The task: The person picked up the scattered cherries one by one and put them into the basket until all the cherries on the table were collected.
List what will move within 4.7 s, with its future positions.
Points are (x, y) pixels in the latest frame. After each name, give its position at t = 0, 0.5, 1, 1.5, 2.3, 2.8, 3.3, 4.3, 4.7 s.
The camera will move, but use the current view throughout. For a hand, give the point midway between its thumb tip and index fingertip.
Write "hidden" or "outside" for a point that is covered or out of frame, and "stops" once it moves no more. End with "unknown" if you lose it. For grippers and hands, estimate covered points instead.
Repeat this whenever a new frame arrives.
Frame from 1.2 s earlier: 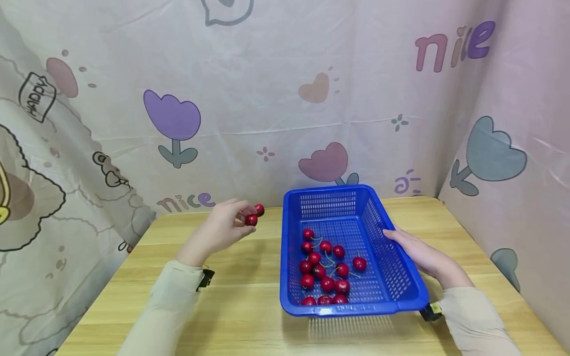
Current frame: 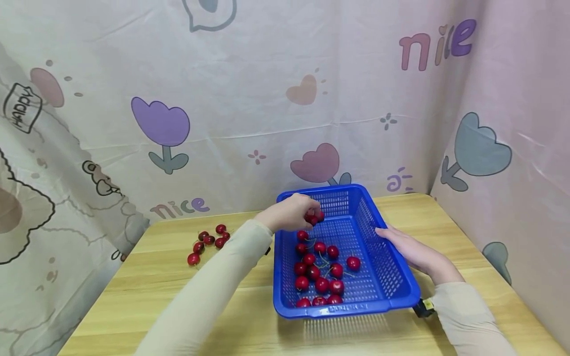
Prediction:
pair of red cherries: (314, 217) (328, 229) stops
left hand: (311, 225) (321, 226) (304, 222) (286, 220) (261, 220) (238, 222) (214, 232) (190, 257) (188, 262)

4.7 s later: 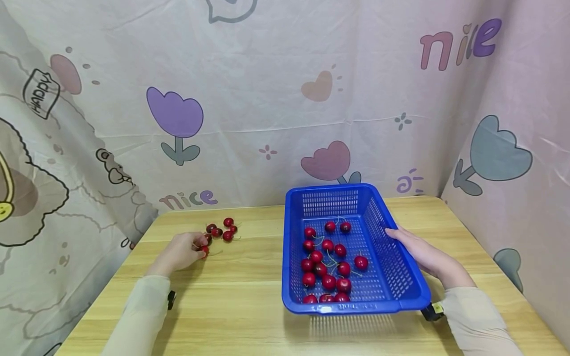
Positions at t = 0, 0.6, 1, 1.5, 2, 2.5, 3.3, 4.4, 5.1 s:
red cherry: (204, 251) (203, 252) (203, 250) (210, 239) (226, 223) (246, 210) (283, 202) (306, 219) (310, 222)
left hand: (197, 254) (197, 257) (198, 256) (205, 245) (221, 227) (243, 214) (283, 206) (304, 209) (277, 204)

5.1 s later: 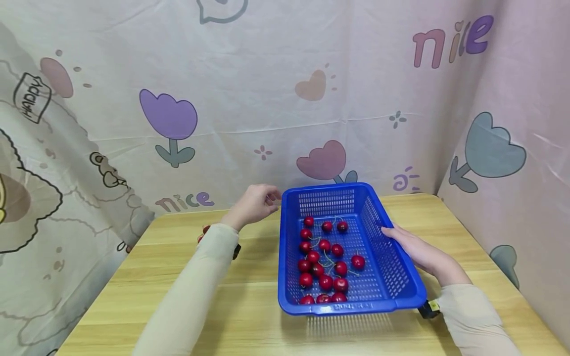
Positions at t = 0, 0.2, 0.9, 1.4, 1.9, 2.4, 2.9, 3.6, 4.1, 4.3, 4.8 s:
left hand: (273, 205) (263, 205) (226, 213) (210, 223) (203, 237) (198, 243) (194, 247) (190, 249) (188, 246) (189, 244) (192, 240)

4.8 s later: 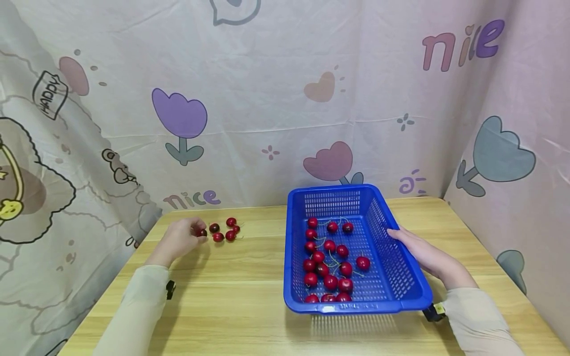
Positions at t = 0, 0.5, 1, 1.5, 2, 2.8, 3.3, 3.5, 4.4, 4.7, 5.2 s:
pair of cherries, one dark and one red: (210, 235) (213, 229) (221, 220) (232, 213) (250, 208) (280, 205) (297, 208) (306, 210) (338, 228) (343, 228) (354, 233)
left hand: (199, 237) (202, 229) (210, 221) (221, 213) (239, 207) (272, 205) (291, 208) (300, 210) (335, 228) (340, 229) (352, 234)

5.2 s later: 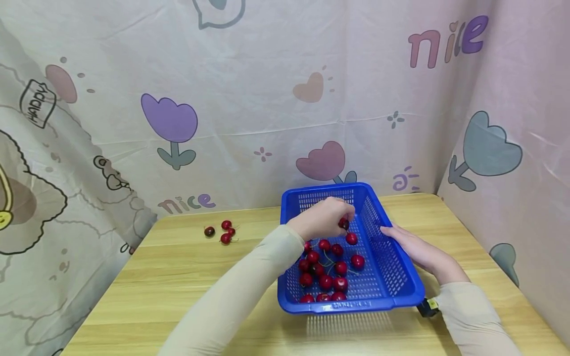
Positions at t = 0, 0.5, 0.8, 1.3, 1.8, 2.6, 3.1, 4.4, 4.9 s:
pair of cherries, one dark and one red: (347, 231) (356, 241) stops
left hand: (345, 233) (354, 242) (353, 242) (344, 229) (322, 216) (271, 204) (239, 209) (207, 228) (205, 231)

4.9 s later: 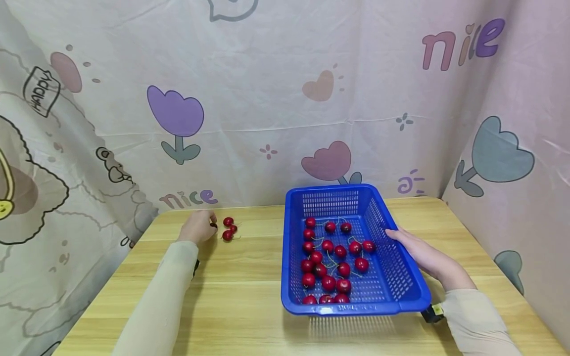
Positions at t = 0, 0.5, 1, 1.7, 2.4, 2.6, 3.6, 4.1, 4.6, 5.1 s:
dark red cherry: (213, 226) (213, 229) (212, 229) (211, 233) (213, 225) (217, 222) (265, 212) (304, 224) (337, 242) (356, 260)
left hand: (207, 228) (206, 231) (207, 234) (207, 239) (213, 228) (216, 225) (265, 217) (305, 231) (338, 250) (358, 270)

